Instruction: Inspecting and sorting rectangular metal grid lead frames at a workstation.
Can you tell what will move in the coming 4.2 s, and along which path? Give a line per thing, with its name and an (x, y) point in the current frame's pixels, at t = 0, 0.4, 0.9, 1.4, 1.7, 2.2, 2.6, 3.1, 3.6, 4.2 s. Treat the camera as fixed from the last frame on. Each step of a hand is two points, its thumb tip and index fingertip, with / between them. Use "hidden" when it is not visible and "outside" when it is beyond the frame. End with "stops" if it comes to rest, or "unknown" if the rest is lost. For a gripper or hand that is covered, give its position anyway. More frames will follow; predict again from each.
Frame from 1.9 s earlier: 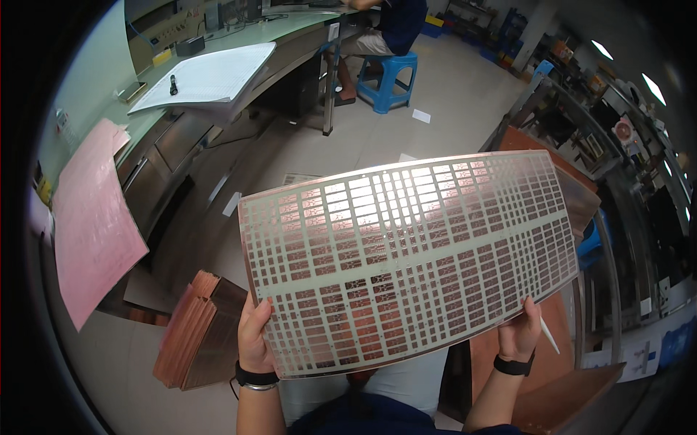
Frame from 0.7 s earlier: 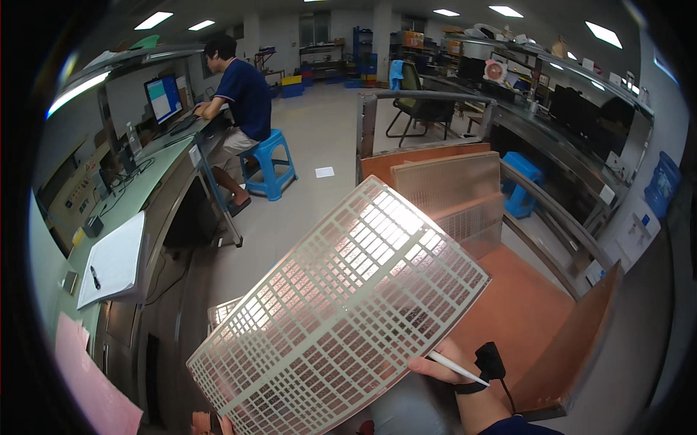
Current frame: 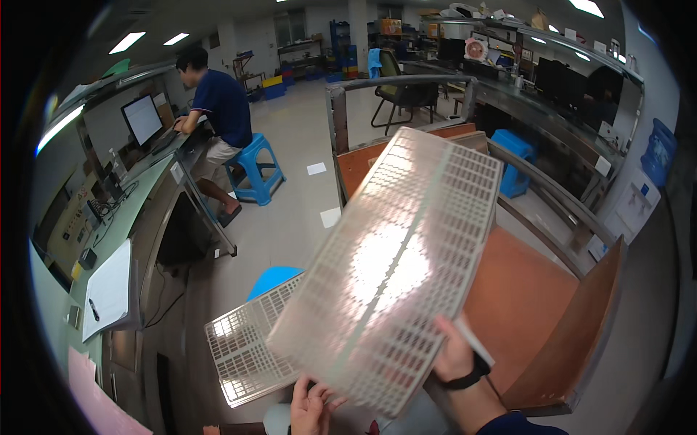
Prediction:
copper grid lead frame panel: (394, 266) (489, 270) (446, 232) stops
copper grid lead frame panel: (251, 346) (251, 346) (251, 346) (301, 318) (287, 325) (301, 369) (301, 364) (299, 389) (293, 398) (312, 392)
white pen-shaped tool: (475, 341) (519, 287) (454, 258) (424, 299) (448, 304) (454, 382) (476, 399) (478, 405) (476, 387) (439, 388)
left hand: (310, 396)/(309, 373) (299, 403)/(303, 388) (300, 400)/(302, 389) (300, 404)/(303, 394) (312, 408)/(319, 400) (329, 409)/(327, 396) (283, 410)/(288, 392) (261, 416)/(267, 400) (266, 425)/(271, 410) outside/(277, 421)
right hand: (438, 322)/(435, 301) (506, 278)/(511, 265) (439, 246)/(438, 236) (407, 295)/(406, 293) (423, 299)/(420, 301) (414, 375)/(401, 375) (442, 375)/(426, 373) (442, 390)/(426, 389) (445, 378)/(425, 387) (398, 371)/(386, 352)

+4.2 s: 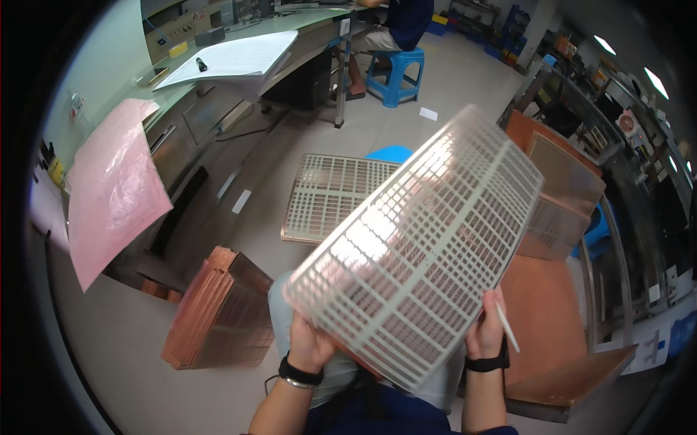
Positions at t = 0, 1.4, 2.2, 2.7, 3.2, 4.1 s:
copper grid lead frame panel: (430, 256) (420, 282) (418, 281) (402, 282) (418, 295) (408, 276)
white pen-shaped tool: (506, 326) (556, 344) (551, 339) (550, 326) (551, 331) (552, 336)
left hand: (297, 291)/(332, 277) (256, 288)/(266, 288) (252, 284)/(262, 287) (242, 283)/(253, 279) (289, 295)/(283, 265) (306, 290)/(311, 266)
right hand: (489, 290)/(483, 270) (546, 308)/(543, 297) (544, 309)/(541, 300) (541, 295)/(537, 290) (553, 286)/(548, 274) (548, 302)/(541, 292)

